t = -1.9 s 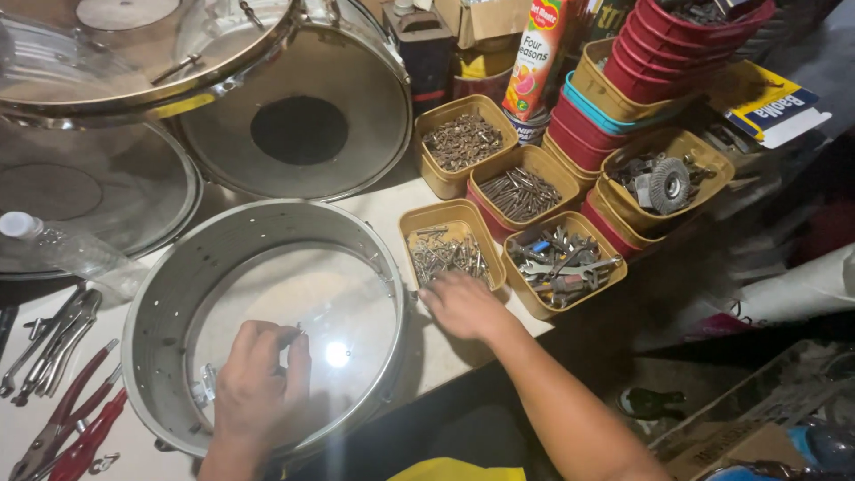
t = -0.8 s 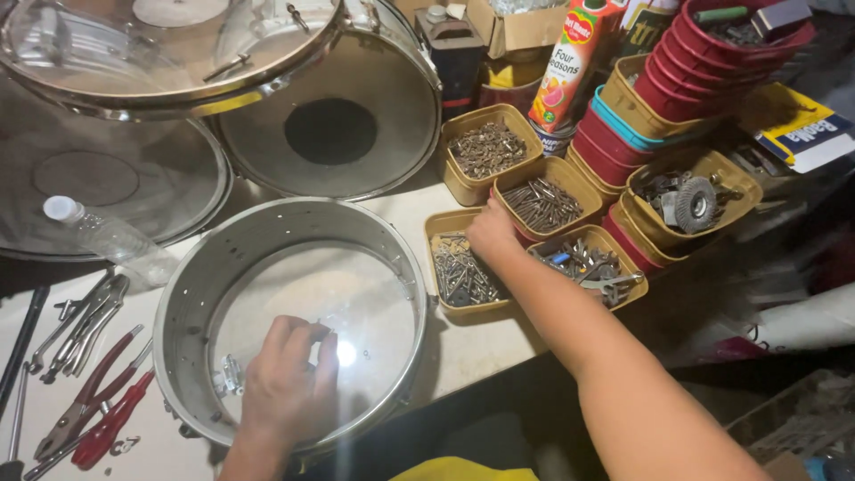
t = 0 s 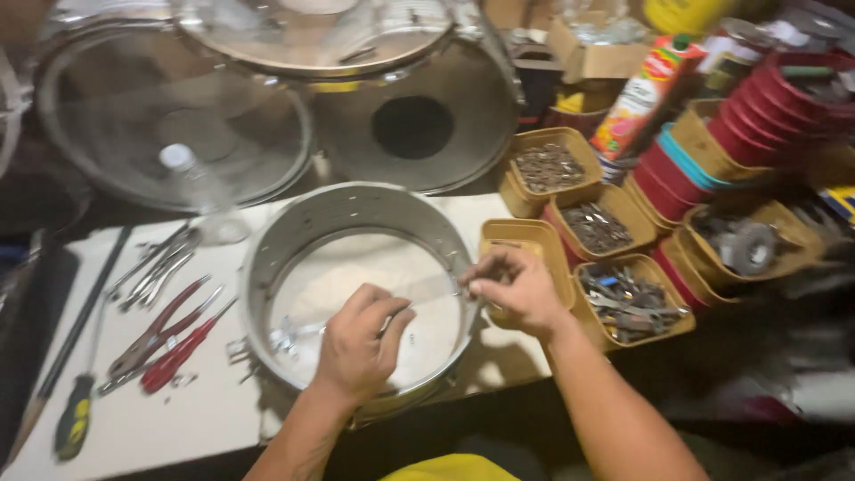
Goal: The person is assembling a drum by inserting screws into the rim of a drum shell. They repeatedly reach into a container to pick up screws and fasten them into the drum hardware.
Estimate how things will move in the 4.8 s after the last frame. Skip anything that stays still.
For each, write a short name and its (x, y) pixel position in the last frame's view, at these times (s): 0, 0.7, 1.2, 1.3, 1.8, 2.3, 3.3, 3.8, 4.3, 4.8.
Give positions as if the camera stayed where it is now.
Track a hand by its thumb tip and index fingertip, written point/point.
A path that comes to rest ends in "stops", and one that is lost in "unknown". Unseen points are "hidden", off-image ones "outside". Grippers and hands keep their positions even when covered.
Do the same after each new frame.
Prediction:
small chrome drum lug: (390, 317) (404, 332) (403, 330) (403, 330) (404, 329) (405, 335) hidden hidden (401, 337) (399, 338)
small silver screw: (462, 285) (421, 326) stops
left hand: (412, 312)/(408, 304) (405, 333)/(411, 340) (400, 327)/(410, 340) (399, 327)/(408, 340) (403, 325)/(408, 341) (399, 320)/(408, 350) (407, 321)/(412, 337) (417, 330)/(413, 333) (413, 336)/(410, 331) (408, 338)/(409, 333)
right hand: (470, 287)/(475, 276) (425, 332)/(439, 310) (420, 334)/(433, 319) (418, 335)/(433, 319) (418, 332)/(431, 322) (412, 331)/(429, 314) (416, 324)/(413, 321) (420, 314)/(421, 325) (420, 314)/(426, 331) (414, 318)/(427, 341)

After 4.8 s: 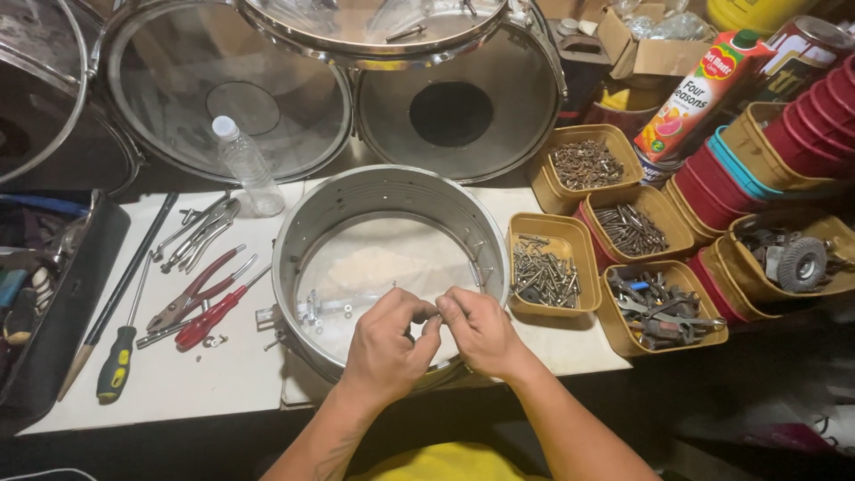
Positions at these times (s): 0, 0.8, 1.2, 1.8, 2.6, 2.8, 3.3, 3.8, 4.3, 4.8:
left hand: (433, 319)/(434, 314) (432, 320)/(431, 316) (434, 317)/(431, 317) (434, 315)/(435, 317) (420, 309)/(424, 323) (421, 312)/(425, 325) (425, 315)/(425, 331) stops
right hand: (440, 300)/(450, 324) (448, 296)/(449, 317) (435, 310)/(436, 314) (442, 307)/(439, 312) (441, 314)/(436, 310) (443, 315)/(440, 311) (534, 254)/(524, 245) (560, 261)/(536, 243) (561, 254)/(549, 260) (587, 236)/(571, 217)

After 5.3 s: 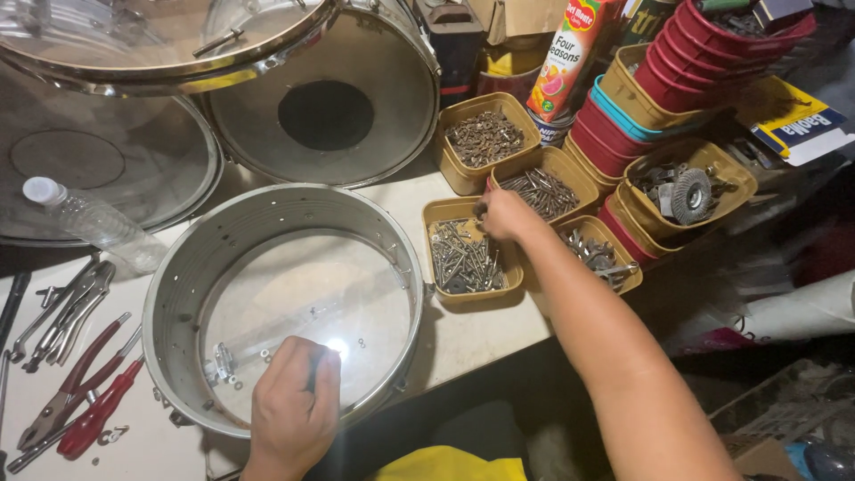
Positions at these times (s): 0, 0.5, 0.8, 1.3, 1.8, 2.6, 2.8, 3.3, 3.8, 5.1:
right hand: (483, 231)/(474, 217) (480, 227)/(472, 217) (479, 232)/(470, 220) (473, 234)/(470, 223) (474, 238)/(475, 238) (491, 222)/(479, 224) (476, 248)/(456, 243) (486, 228)/(468, 217) (465, 241)/(467, 239) (352, 342)/(354, 315)

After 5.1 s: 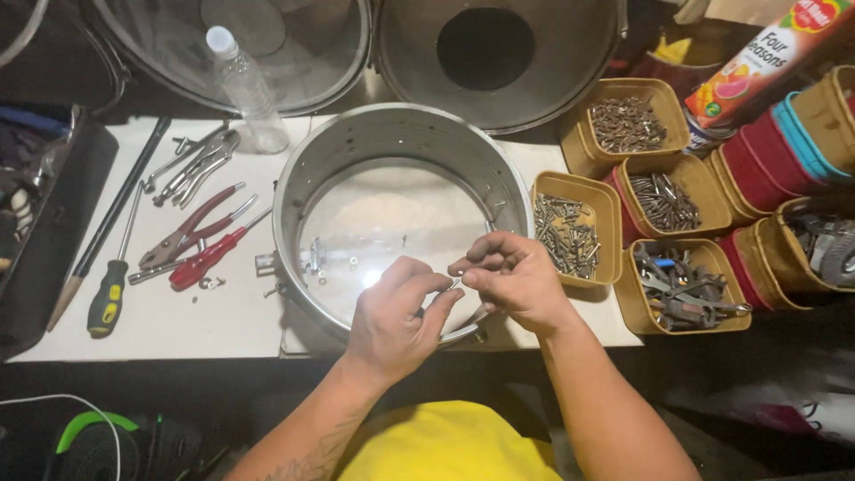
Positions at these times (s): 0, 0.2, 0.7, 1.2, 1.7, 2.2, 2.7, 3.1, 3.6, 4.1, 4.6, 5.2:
right hand: (462, 279)/(470, 255) (464, 282)/(472, 257) (463, 286)/(470, 263) (462, 288)/(466, 264) (460, 286)/(462, 264) (464, 289)/(467, 265) (458, 291)/(463, 267) (459, 286)/(464, 265) (460, 289)/(460, 271) (461, 284)/(458, 274) (464, 282)/(474, 255) (465, 285)/(479, 258)

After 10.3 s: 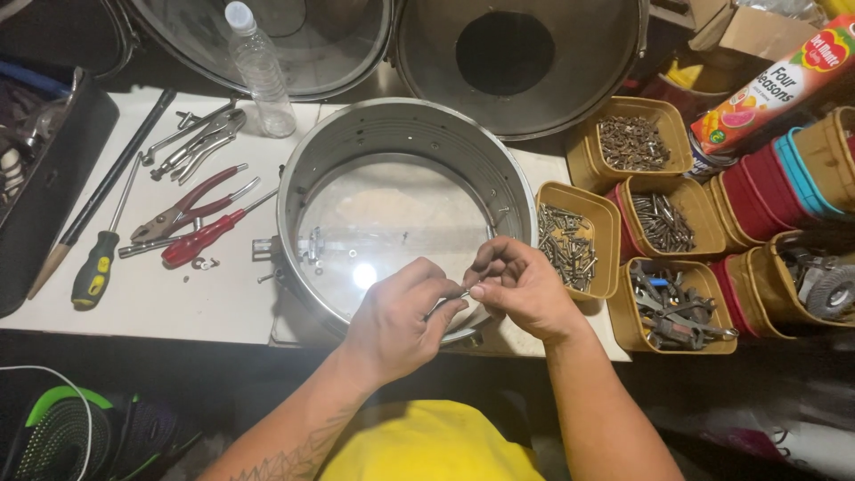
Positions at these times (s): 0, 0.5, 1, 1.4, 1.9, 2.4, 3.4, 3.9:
small silver screw: (466, 294) (458, 292) (452, 290) (453, 293) (451, 297) (446, 297) hidden hidden
left hand: (462, 297)/(458, 295) (463, 298)/(458, 293) (454, 287)/(451, 290) (422, 294)/(415, 288) (417, 294)/(408, 291) (449, 293)/(448, 292) (394, 282)/(394, 270) (357, 277)/(351, 279)
right hand: (472, 292)/(477, 263) (465, 294)/(474, 262) (455, 287)/(468, 264) (457, 293)/(466, 266) (457, 296)/(465, 270) (452, 294)/(461, 272) (452, 291)/(463, 260) (454, 288)/(461, 260)

